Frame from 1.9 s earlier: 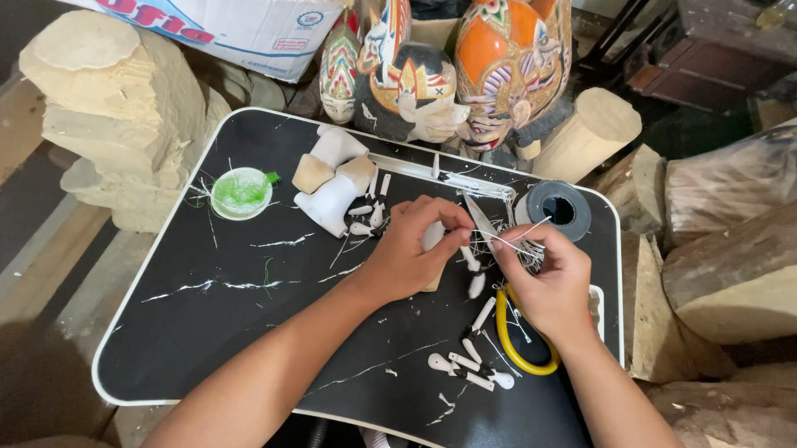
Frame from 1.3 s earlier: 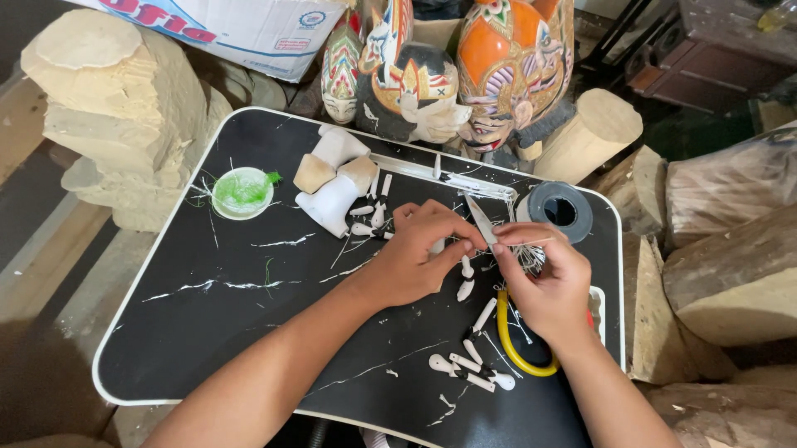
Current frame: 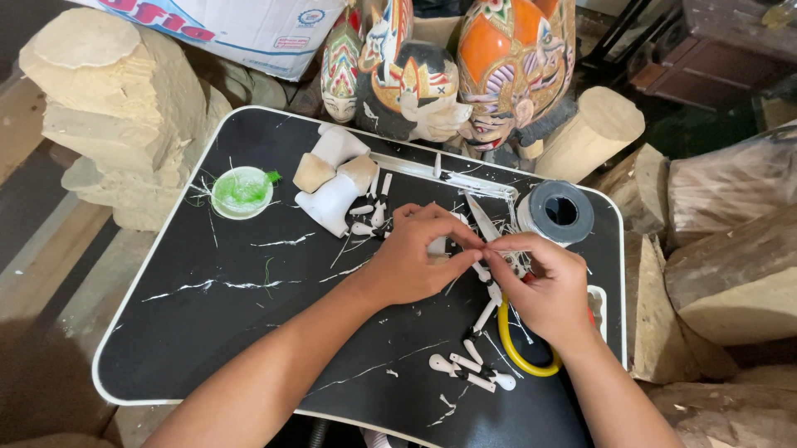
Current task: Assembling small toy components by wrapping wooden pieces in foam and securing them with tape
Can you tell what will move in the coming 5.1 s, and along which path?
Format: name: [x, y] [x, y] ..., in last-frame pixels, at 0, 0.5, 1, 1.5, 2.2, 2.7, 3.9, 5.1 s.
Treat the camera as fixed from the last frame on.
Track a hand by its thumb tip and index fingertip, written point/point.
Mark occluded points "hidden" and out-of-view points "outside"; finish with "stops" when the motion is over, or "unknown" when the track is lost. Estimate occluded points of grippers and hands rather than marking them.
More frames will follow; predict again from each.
right hand: [487, 254]/[489, 246] [485, 254]/[484, 249] [480, 266]/[485, 224] [476, 257]/[480, 229] [479, 262]/[483, 232] [485, 253]/[478, 241] [495, 256]/[492, 249] [506, 247]/[502, 243]

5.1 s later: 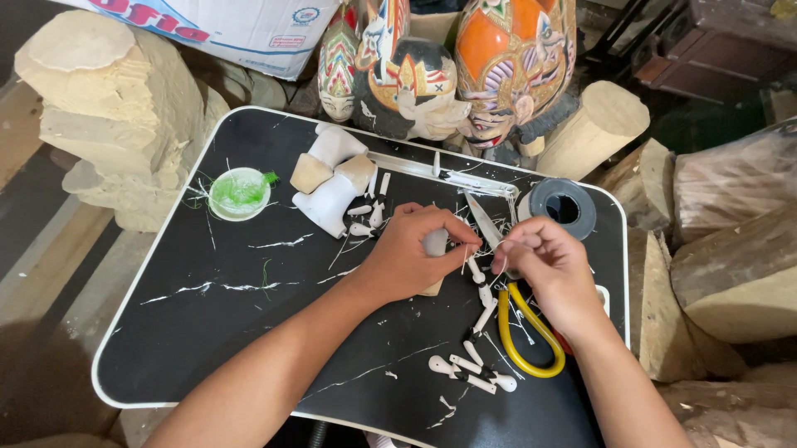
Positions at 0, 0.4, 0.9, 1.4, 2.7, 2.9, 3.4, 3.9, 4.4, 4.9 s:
white puppet torso with wooden base: [436, 246] [437, 247] [436, 243] [436, 242] [433, 261] [433, 261] [432, 259] [433, 270] [434, 241] [436, 244]
jointed wooden puppet arm: [479, 279] [479, 279] [471, 283] [470, 280] [471, 275] [474, 263] [486, 262] [488, 267] [497, 269] [485, 276]
short white string: [487, 254] [483, 255] [478, 256] [470, 253] [476, 247] [463, 239] [474, 234] [484, 238] [487, 244] [485, 255]
left hand: [473, 248]/[477, 240] [474, 245]/[477, 239] [469, 240]/[473, 234] [467, 238]/[470, 232] [455, 218]/[451, 219] [461, 220]/[459, 222] [453, 212]/[450, 212] [454, 228]/[456, 216] [465, 233]/[470, 222] [465, 246]/[480, 207]
right hand: [506, 246]/[502, 242] [505, 260]/[488, 254] [500, 275]/[486, 277] [491, 288]/[475, 290] [504, 275]/[515, 297] [488, 275]/[519, 309] [503, 245]/[511, 281] [516, 240]/[500, 244] [519, 239]/[507, 247] [509, 249]/[499, 255]

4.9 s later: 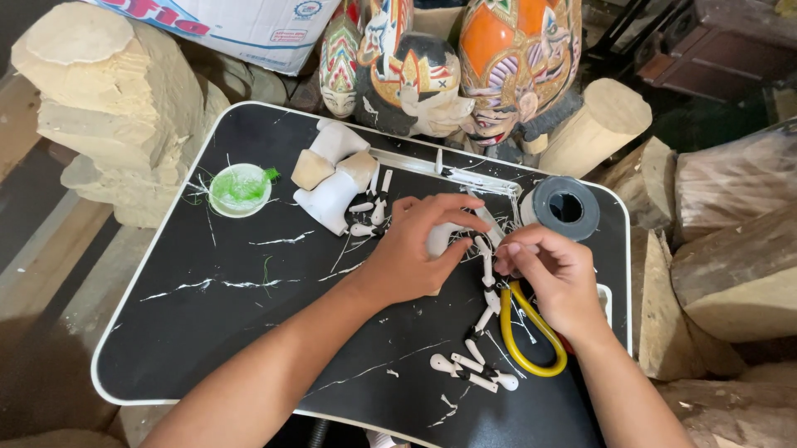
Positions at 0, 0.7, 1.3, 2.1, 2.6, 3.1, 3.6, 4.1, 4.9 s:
jointed wooden puppet arm: [488, 275] [475, 282] [477, 282] [479, 278] [475, 280] stops
left hand: [468, 244]/[484, 205] [476, 249]/[477, 242] [475, 247]/[473, 246] [474, 242]/[478, 229] [475, 247]/[480, 219] [470, 250]/[478, 243] [472, 253]/[482, 248] [472, 259]/[478, 254] [475, 249]/[475, 249]
right hand: [512, 247]/[502, 253] [503, 255]/[493, 262] [499, 260]/[493, 266] [499, 255]/[493, 260] [502, 253]/[499, 249] [504, 249]/[508, 242] [500, 248]/[509, 244] [491, 253]/[502, 253] [495, 260]/[518, 224]

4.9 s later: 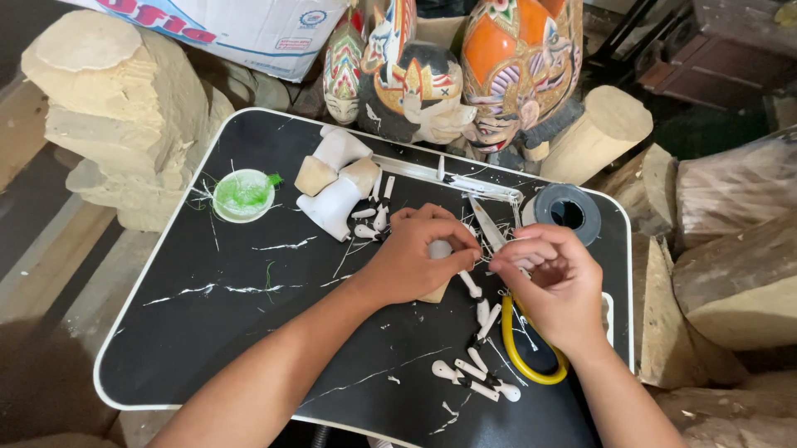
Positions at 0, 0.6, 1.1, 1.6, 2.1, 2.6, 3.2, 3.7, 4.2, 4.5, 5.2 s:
short white string: [484, 260] [469, 286] [483, 270] stops
right hand: [496, 267]/[519, 231] [468, 294]/[474, 277] [492, 273]/[497, 251] [479, 282]/[487, 253] [483, 275]/[486, 252] [482, 271]/[486, 260] [482, 274]/[483, 251] [482, 270]/[485, 242] [483, 274]/[484, 242] [482, 274]/[483, 247] [501, 286]/[492, 273]

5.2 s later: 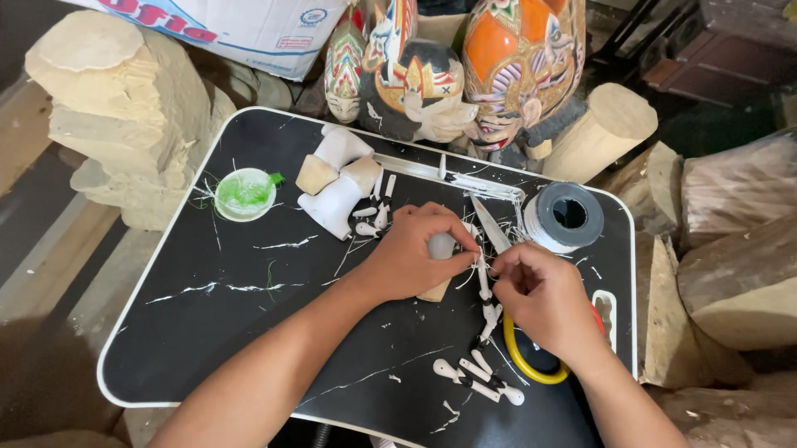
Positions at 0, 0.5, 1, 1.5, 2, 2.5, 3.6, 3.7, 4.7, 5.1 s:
white puppet torso with wooden base: [441, 249] [441, 248] [441, 247] [438, 269] [438, 269] [437, 265] [440, 251] [438, 248] [435, 268] [436, 269]
jointed wooden puppet arm: [486, 290] [487, 286] [494, 283] [480, 283] [480, 276] [479, 272] [467, 290] [467, 287] [478, 294] [480, 296]
short white string: [482, 265] [491, 263] [489, 262] [481, 255] [462, 240] [459, 231] [486, 260] [493, 252] [474, 238] [466, 225]
left hand: [475, 261]/[475, 249] [474, 255]/[475, 246] [469, 254]/[471, 246] [470, 245]/[471, 237] [471, 238]/[467, 235] [465, 229]/[455, 235] [487, 264]/[484, 252] [484, 255]/[481, 235] [482, 254]/[471, 220] [479, 254]/[467, 214]
right hand: [502, 285]/[494, 272] [516, 275]/[501, 275] [512, 271]/[505, 279] [500, 272]/[516, 304] [487, 279]/[504, 309] [488, 275]/[520, 306] [521, 276]/[517, 244] [489, 264]/[498, 244] [470, 262]/[480, 251] [469, 261]/[478, 254]

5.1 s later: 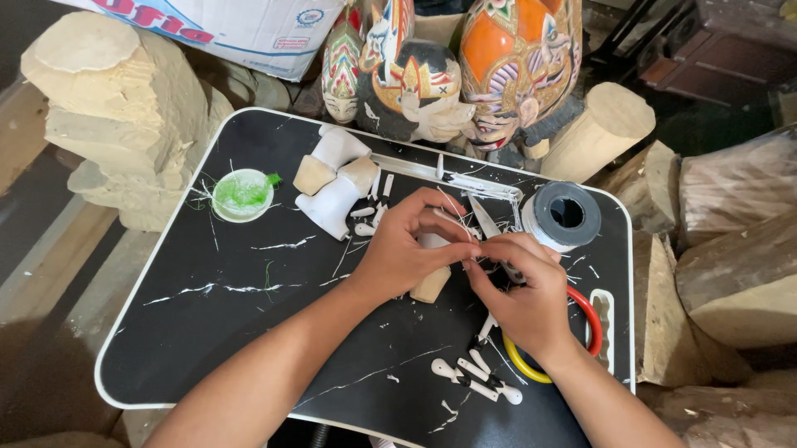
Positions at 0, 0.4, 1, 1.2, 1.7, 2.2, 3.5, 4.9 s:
jointed wooden puppet arm: [478, 295] [466, 281] [465, 271] [465, 271] [464, 270] [462, 267] [463, 248] [457, 249]
short white string: [463, 224] [453, 215] [443, 205] [443, 202] [442, 201] [440, 198] [421, 183] [429, 191]
scissors with yellow and red handles: [518, 280] [518, 280] [521, 283] [521, 282] [518, 279] [529, 271] [548, 296] [535, 285]
left hand: [477, 254]/[464, 214] [473, 243]/[452, 213] [462, 226]/[438, 209] [461, 225]/[438, 205] [458, 223]/[434, 204] [457, 220]/[437, 205] [438, 198]/[415, 189] [447, 211]/[422, 200]
right hand: [467, 261]/[475, 253] [511, 283]/[508, 264] [528, 326]/[539, 281] [527, 326]/[536, 277] [517, 320]/[532, 284] [513, 302]/[530, 275] [658, 315]/[517, 317] [615, 280]/[509, 313]

